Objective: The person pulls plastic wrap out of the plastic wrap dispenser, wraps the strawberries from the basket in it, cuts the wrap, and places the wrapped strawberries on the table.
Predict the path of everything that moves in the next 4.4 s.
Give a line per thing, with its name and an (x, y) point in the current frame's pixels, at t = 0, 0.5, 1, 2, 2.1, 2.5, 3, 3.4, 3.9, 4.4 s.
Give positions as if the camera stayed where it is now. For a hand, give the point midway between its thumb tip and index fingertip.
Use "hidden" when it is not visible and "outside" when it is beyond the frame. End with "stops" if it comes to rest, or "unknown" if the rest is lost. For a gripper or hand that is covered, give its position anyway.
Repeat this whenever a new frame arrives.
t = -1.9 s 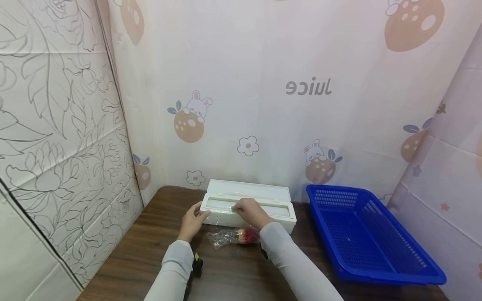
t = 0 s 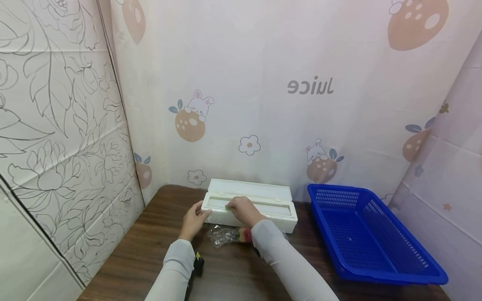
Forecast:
right hand: (233, 208) (229, 208) (227, 207) (219, 206) (218, 206) (217, 206) (216, 207) stops

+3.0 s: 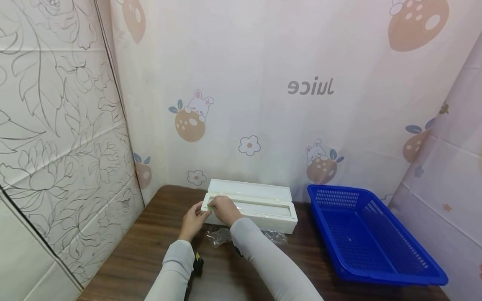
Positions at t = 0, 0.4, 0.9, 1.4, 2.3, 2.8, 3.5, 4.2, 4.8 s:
clear plastic wrap sheet: (222, 237) (222, 237) (222, 237) (222, 237) (222, 237) (222, 237) (222, 237) (235, 234) (236, 233)
left hand: (213, 207) (212, 207) (212, 207) (212, 207) (211, 207) (210, 206) (227, 212) (237, 227) (247, 234)
right hand: (216, 207) (215, 208) (212, 206) (213, 205) (235, 203) (249, 204) (267, 210) (262, 229) (256, 234)

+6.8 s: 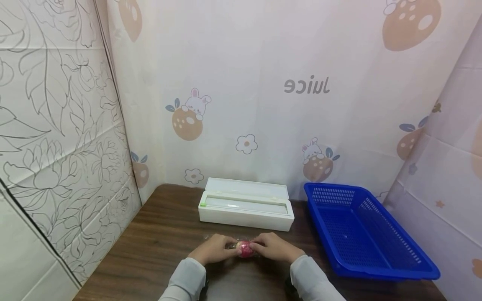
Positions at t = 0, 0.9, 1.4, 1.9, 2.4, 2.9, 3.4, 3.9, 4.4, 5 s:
red strawberry: (244, 249) (245, 246) (246, 245) (245, 243) (246, 239) (246, 241) (245, 244) (248, 246) (247, 245) (247, 241)
clear plastic wrap sheet: (236, 247) (238, 242) (239, 243) (242, 241) (245, 238) (244, 241) (243, 243) (246, 245) (244, 244) (245, 241)
left hand: (248, 250) (246, 243) (250, 245) (251, 239) (252, 234) (251, 235) (250, 234) (251, 245) (250, 247) (251, 243)

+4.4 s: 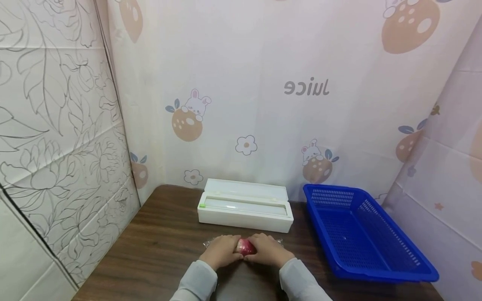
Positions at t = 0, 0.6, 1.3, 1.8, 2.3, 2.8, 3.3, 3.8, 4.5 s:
red strawberry: (246, 247) (246, 243) (250, 219) (253, 212) (254, 212) (255, 212) (257, 212) (251, 210) (252, 211)
clear plastic wrap sheet: (243, 246) (244, 242) (247, 218) (250, 212) (251, 212) (252, 212) (254, 212) (249, 210) (249, 211)
left hand: (249, 249) (250, 245) (254, 220) (257, 213) (257, 213) (258, 213) (261, 214) (254, 211) (256, 213)
right hand: (253, 253) (256, 247) (267, 218) (269, 217) (263, 224) (252, 227) (246, 230) (263, 218) (269, 212)

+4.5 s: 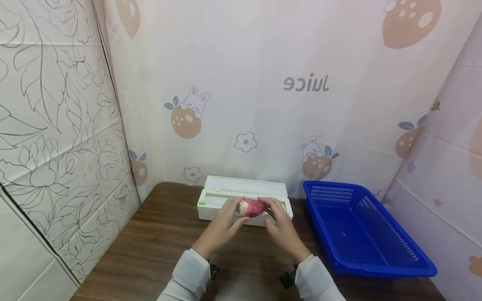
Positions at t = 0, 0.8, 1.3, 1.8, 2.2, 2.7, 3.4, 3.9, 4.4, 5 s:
left hand: (256, 210) (258, 209) (255, 208) (255, 209) (256, 209) (255, 209) (255, 212) (248, 207) (247, 206) (248, 218)

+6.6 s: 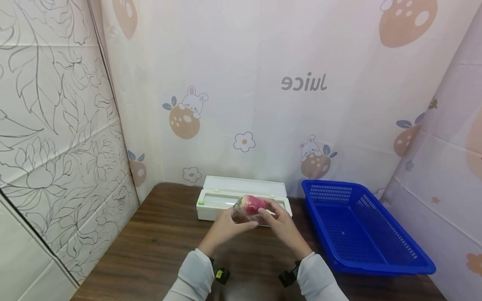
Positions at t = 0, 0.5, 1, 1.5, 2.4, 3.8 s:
left hand: (261, 218) (249, 209) (247, 204) (250, 203) (247, 206) (243, 204)
right hand: (265, 205) (264, 208) (263, 209) (262, 206) (258, 211) (257, 211)

